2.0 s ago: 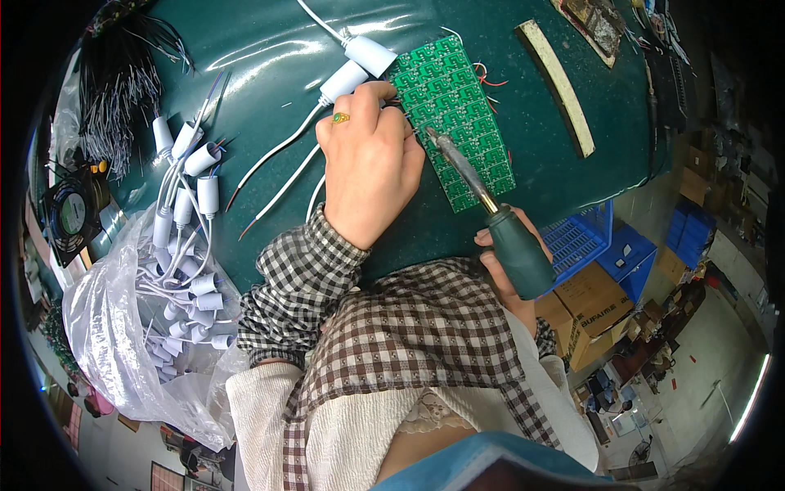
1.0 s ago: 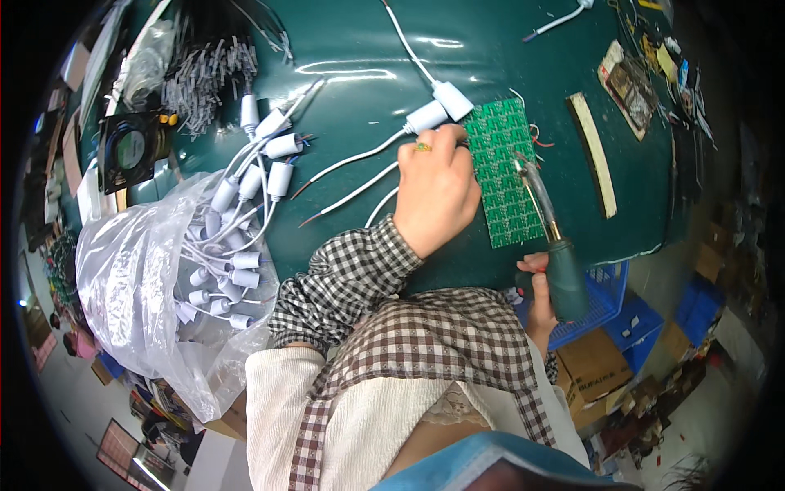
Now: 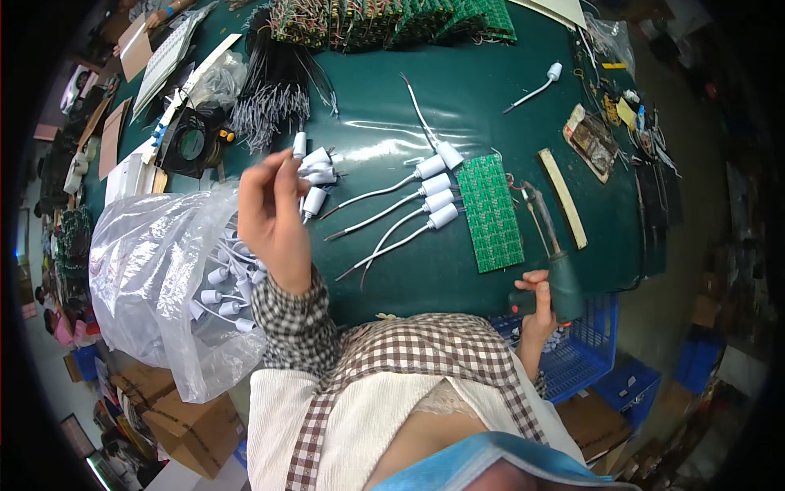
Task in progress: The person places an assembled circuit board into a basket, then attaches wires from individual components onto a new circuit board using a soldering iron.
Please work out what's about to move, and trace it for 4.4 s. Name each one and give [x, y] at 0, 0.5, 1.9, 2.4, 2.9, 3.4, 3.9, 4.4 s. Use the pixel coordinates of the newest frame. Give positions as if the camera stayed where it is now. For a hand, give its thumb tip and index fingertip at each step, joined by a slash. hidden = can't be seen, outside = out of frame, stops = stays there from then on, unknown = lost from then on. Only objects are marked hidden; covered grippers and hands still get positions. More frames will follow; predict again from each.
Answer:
green soldering gun: [561, 270] [572, 289] [559, 294] [557, 287] [556, 275] [559, 280] [562, 288] [561, 293]
white lamp socket with cable: [443, 216] [443, 216] [443, 216] [443, 216] [459, 206] stops
white lamp socket with cable: [294, 184] [449, 242] [442, 206] [406, 255] [394, 216] [381, 172] [433, 240] [439, 226]
left hand: [289, 164]/[292, 155] [341, 246]/[343, 247] [450, 233]/[453, 223] [416, 249]/[413, 240] [414, 208]/[422, 199] [410, 178]/[398, 157] [443, 243]/[447, 235] [450, 234]/[452, 227]
right hand: [540, 282]/[531, 276] [552, 297]/[541, 287] [541, 309]/[532, 289] [538, 306]/[529, 284] [547, 291]/[535, 268] [550, 298]/[536, 273] [546, 307]/[538, 283] [546, 313]/[540, 285]

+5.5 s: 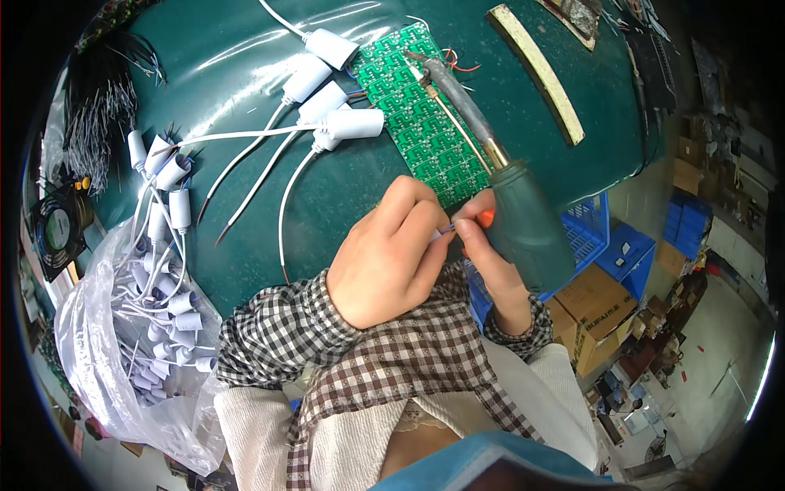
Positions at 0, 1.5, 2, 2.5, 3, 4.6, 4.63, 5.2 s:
green soldering gun: [520, 206] [535, 227] [511, 250] [506, 249] [500, 250] [508, 249] stops
left hand: [434, 243]/[440, 227] [381, 152]/[373, 149] [382, 149]/[372, 144] [383, 150]/[375, 142] [381, 152]/[376, 141] [380, 151]/[377, 140] [381, 150]/[377, 140] [381, 144]/[378, 142]
right hand: [450, 225]/[470, 198] [503, 251]/[497, 210] [466, 281]/[492, 219] [464, 280]/[480, 234] [454, 282]/[479, 234] [463, 278]/[485, 227] stops

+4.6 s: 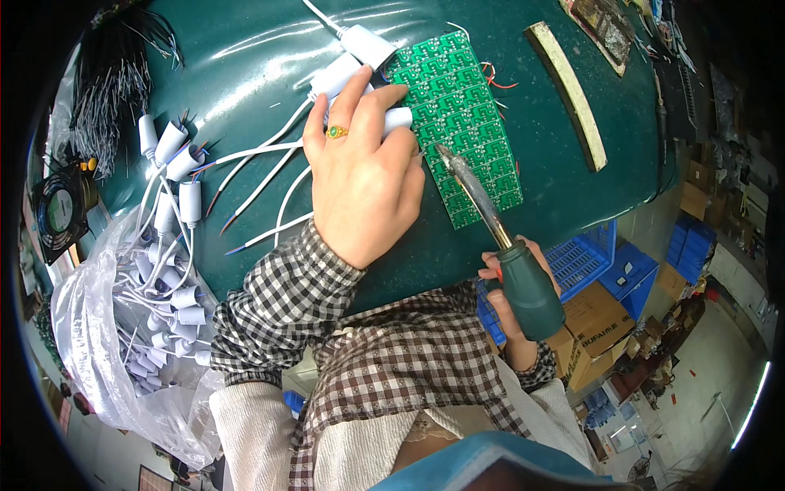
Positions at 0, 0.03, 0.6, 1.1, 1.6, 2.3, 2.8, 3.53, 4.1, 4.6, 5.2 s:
green soldering gun: [521, 268] [521, 268] [522, 266] [514, 266] [511, 267] [522, 268] [522, 265] [555, 241] [569, 251] [558, 267] [549, 268]
white lamp socket with cable: hidden hidden hidden hidden hidden hidden hidden [197, 181] [181, 193] [386, 187] [400, 177]
right hand: [475, 293]/[500, 243] [475, 293]/[500, 243] [480, 291]/[503, 239] [462, 294]/[495, 242] [462, 290]/[496, 239] [476, 294]/[497, 247] [475, 291]/[507, 233] [528, 265]/[520, 235] [543, 267]/[531, 240] [531, 284]/[526, 249] [520, 292]/[512, 256]

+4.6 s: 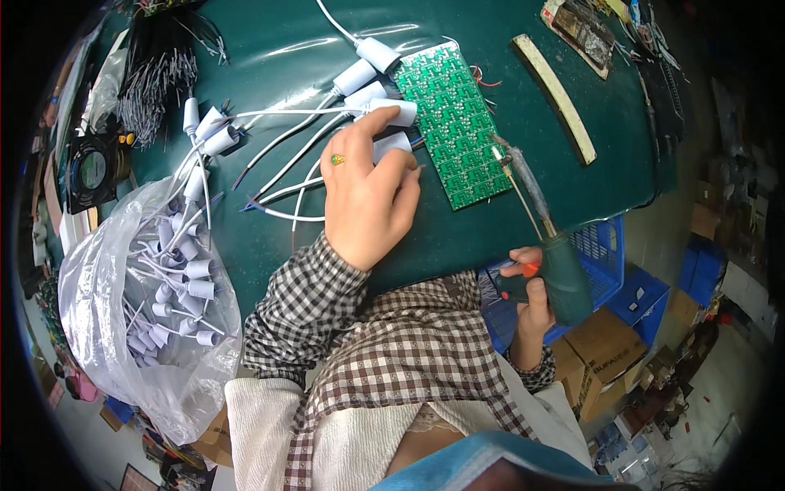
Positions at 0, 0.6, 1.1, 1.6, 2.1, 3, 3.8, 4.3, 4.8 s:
green soldering gun: [559, 260] [551, 263] [535, 270] [526, 268] [525, 269] [516, 271] [517, 274] [521, 272] [523, 270]
white lamp socket with cable: [395, 178] [410, 165] [408, 164] [408, 164] [409, 169] hidden hidden hidden hidden
right hand: [533, 278]/[527, 246] [523, 285]/[515, 254] [488, 289]/[512, 246] [479, 294]/[507, 241] [479, 294]/[507, 243] [467, 294]/[498, 250] [468, 297]/[501, 250] [469, 297]/[503, 249] [472, 296]/[511, 243]

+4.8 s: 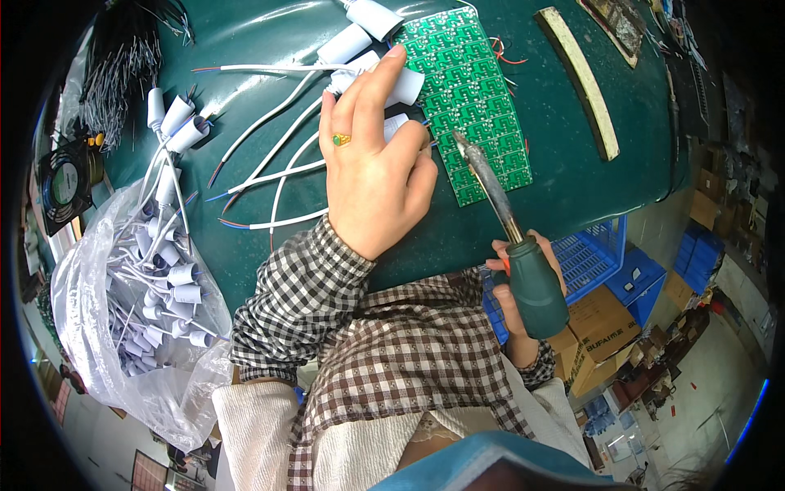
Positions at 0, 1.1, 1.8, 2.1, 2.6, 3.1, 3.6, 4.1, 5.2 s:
green soldering gun: [529, 265] [526, 264] [521, 266] [529, 268] [535, 269] [551, 265] [582, 250] [585, 254] [586, 259]
white lamp socket with cable: hidden hidden hidden hidden hidden hidden hidden [163, 163] [429, 211]
right hand: [473, 291]/[518, 234] [472, 290]/[509, 237] [467, 289]/[506, 238] [476, 290]/[513, 240] [479, 290]/[523, 231] [501, 281]/[533, 229] [557, 270]/[552, 236] [555, 271]/[551, 237] [560, 279]/[558, 241]

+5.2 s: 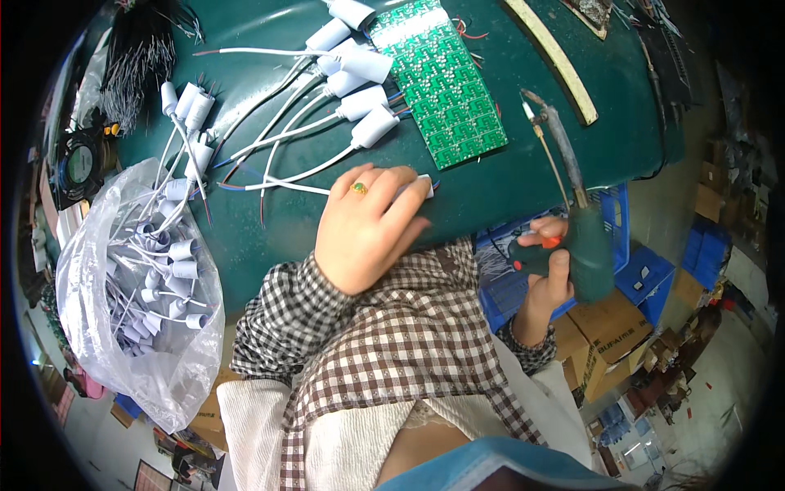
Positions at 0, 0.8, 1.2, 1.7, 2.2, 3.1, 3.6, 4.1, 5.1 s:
green soldering gun: [585, 233] [582, 240] [581, 240] [573, 238] [575, 229] [579, 232] [574, 230] [534, 216] [564, 219]
white lamp socket with cable: [374, 126] [374, 126] [374, 126] [374, 126] [374, 126] [382, 100] stops
white lamp socket with cable: [420, 189] [396, 190] [376, 190] [344, 177] [328, 164] [293, 139] [381, 186] [419, 216] [393, 156]
left hand: [412, 223]/[427, 185] [407, 183]/[401, 167] [397, 195]/[394, 184] [374, 169]/[372, 163] [340, 165]/[343, 150] [329, 115]/[318, 100] [406, 168]/[399, 162] [449, 215]/[444, 206] [409, 141]/[406, 131]
right hand: [559, 255]/[555, 218] [558, 262]/[549, 224] [555, 264]/[545, 227] [545, 266]/[538, 221] [546, 259]/[535, 217] [552, 261]/[540, 218] [545, 263]/[531, 220] [465, 224]/[482, 199] [517, 233]/[518, 212]

